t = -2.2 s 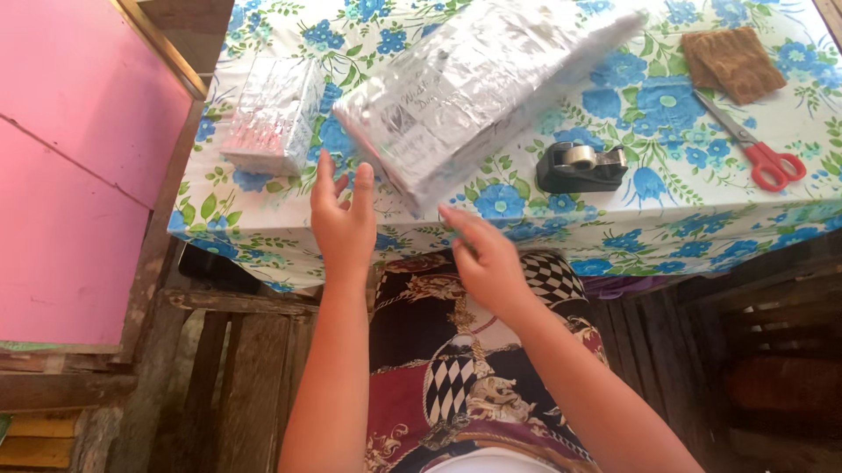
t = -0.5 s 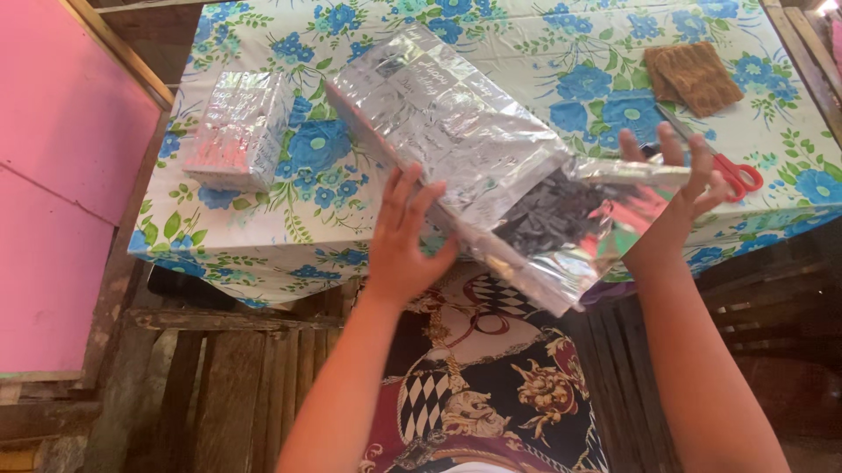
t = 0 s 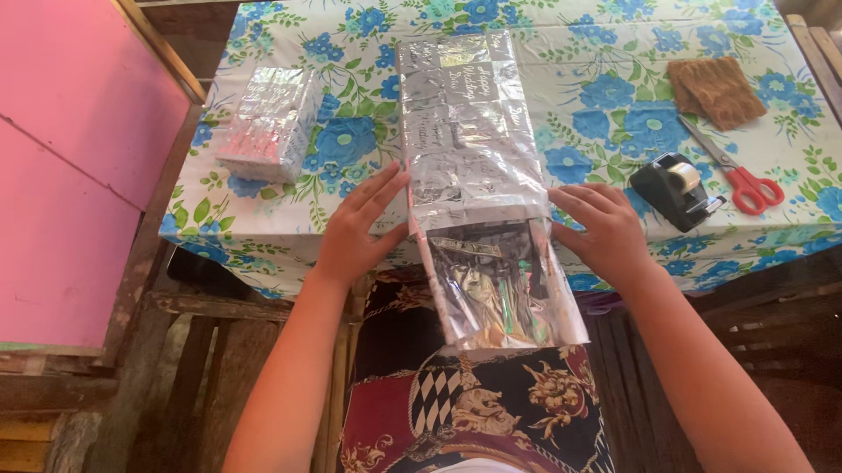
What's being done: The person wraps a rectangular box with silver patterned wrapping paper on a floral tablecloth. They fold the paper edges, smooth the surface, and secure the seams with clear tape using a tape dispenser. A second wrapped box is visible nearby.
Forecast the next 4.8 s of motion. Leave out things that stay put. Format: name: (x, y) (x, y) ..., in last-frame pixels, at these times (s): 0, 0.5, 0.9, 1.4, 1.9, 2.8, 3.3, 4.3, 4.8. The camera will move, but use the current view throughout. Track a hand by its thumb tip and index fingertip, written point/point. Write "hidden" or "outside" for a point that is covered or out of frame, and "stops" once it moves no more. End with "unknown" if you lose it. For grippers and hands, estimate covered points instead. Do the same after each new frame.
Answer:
left hand: (409, 226)/(405, 175) (432, 235)/(406, 180) (445, 227)/(426, 186) (449, 230)/(433, 233) (436, 239)/(409, 228) (460, 257)/(478, 222) (454, 272)/(479, 235) (445, 233)/(412, 208) (461, 229)/(409, 200)
right hand: (551, 227)/(552, 193) (536, 217)/(544, 186) (534, 222)/(544, 186) (539, 222)/(545, 188) (548, 228)/(555, 205) (542, 238)/(547, 209) (542, 233)/(552, 208) (536, 225)/(544, 197) (513, 228)/(533, 196)

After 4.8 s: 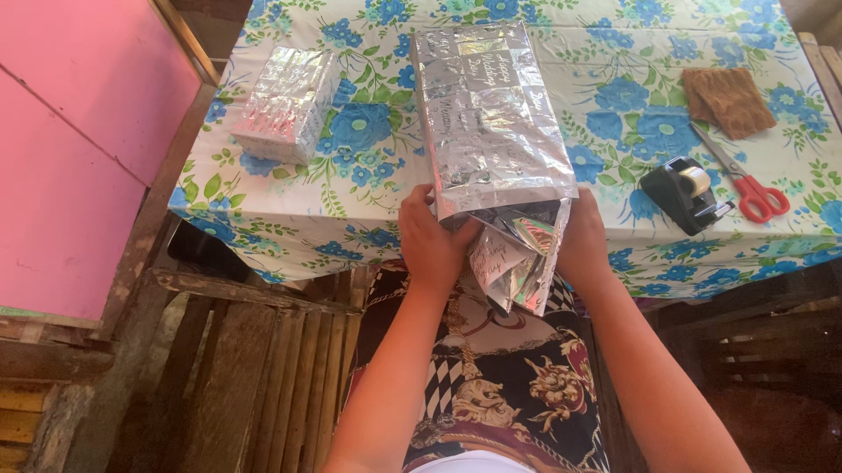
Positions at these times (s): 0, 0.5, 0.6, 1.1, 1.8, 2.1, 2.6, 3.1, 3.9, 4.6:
left hand: (477, 220)/(428, 186) (468, 271)/(465, 257) (476, 272)/(481, 249) (510, 255)/(519, 225) (521, 243)/(524, 202) (505, 248)/(518, 207) (510, 277)/(511, 243) (496, 278)/(490, 246) (459, 261)/(464, 277) (443, 216)/(426, 172)
right hand: (529, 222)/(552, 191) (603, 279)/(582, 256) (594, 329)/(590, 273) (583, 307)/(586, 294) (560, 214)/(567, 182) (558, 210)/(565, 180) (550, 207)/(560, 190) (531, 216)/(555, 175) (512, 214)/(550, 161) (514, 213)/(552, 160)

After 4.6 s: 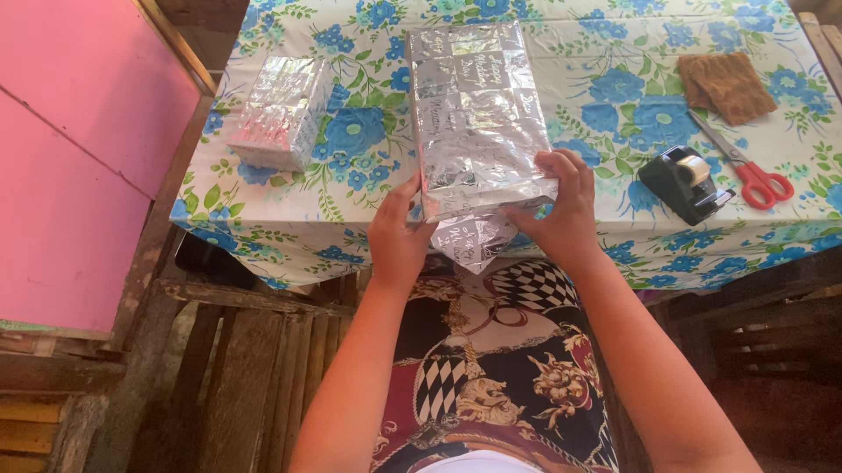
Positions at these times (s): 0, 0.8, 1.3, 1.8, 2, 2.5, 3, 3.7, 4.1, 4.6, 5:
large box in silver wrapping paper: (479, 127) (479, 125) (474, 123) (475, 119) (476, 121) (476, 117) (477, 116) (478, 116) (478, 114) (482, 108) (481, 107)
left hand: (437, 218)/(418, 175) (434, 208)/(436, 169) (447, 201)/(439, 175) (458, 204)/(457, 186) (452, 195)/(457, 184) (438, 204)/(444, 185) (425, 203)/(441, 196) stops
right hand: (507, 212)/(542, 158) (510, 206)/(544, 152) (500, 194)/(541, 152) (501, 196)/(540, 152) (501, 195)/(540, 151) (522, 191)/(524, 175) (522, 184)/(520, 176) (563, 191)/(564, 168) (544, 190)/(542, 172) (540, 189)/(545, 188) (541, 191)/(542, 182)

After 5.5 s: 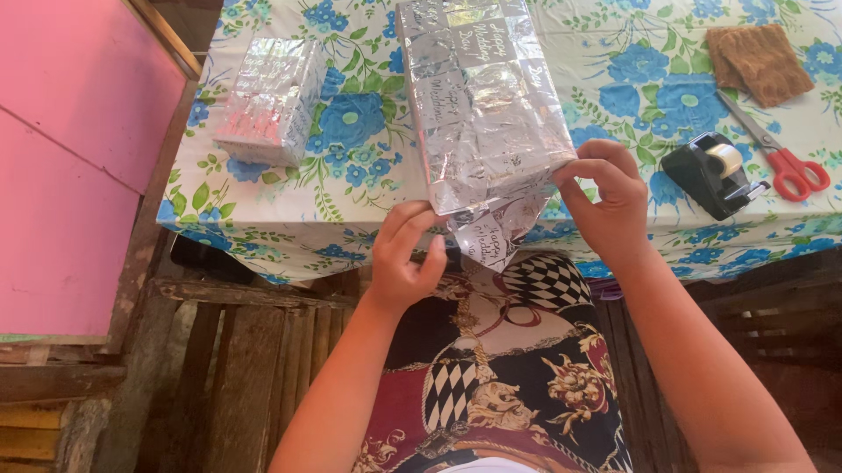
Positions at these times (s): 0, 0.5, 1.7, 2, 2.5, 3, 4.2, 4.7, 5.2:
left hand: (437, 238)/(436, 223) (427, 201)/(433, 186) (436, 212)/(421, 196) (436, 211)/(432, 204) (429, 206)/(431, 182) (439, 203)/(446, 201) (433, 199)/(445, 187) (430, 202)/(436, 201) (431, 201)/(436, 198)

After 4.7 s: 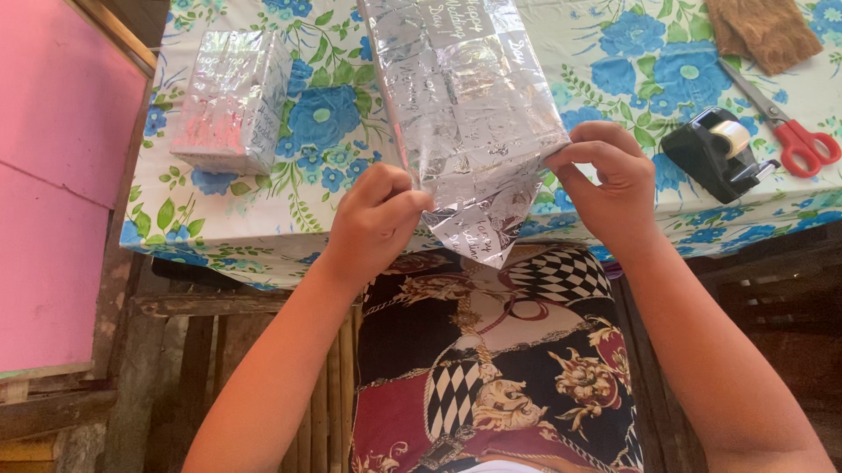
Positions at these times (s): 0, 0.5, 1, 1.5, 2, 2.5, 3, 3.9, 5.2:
left hand: (419, 204)/(425, 204) (420, 203)/(424, 201) (425, 204)/(418, 200) (424, 192)/(424, 191) (424, 191)/(420, 188) (425, 194)/(414, 190) (428, 196)/(416, 197) (427, 194)/(393, 186) (437, 177)/(497, 186)
right hand: (555, 171)/(552, 159) (555, 169)/(555, 158) (553, 167)/(555, 156) (555, 167)/(555, 157) (552, 167)/(553, 158) (557, 170)/(556, 161) (552, 172)/(555, 162) (550, 170)/(551, 162) (551, 167)/(578, 147)

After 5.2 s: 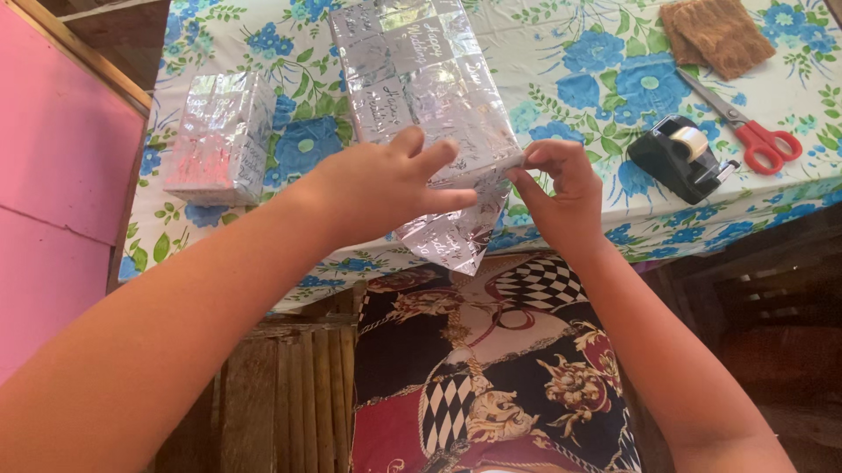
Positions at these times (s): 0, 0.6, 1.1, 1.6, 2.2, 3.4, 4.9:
black tape dispenser: (680, 158) (680, 158) (680, 158) (680, 158) (680, 158) (680, 158) (565, 140)
left hand: (401, 192)/(460, 196) (410, 187)/(475, 188) (408, 195)/(477, 186) (420, 196)/(476, 188) (419, 197)/(475, 191) (403, 194)/(486, 176) (413, 195)/(482, 182)
right hand: (511, 174)/(533, 155) (520, 181)/(532, 157) (512, 184)/(530, 157) (504, 183)/(520, 171) (511, 180)/(527, 162) (547, 191)/(548, 186) (592, 132)/(592, 140)

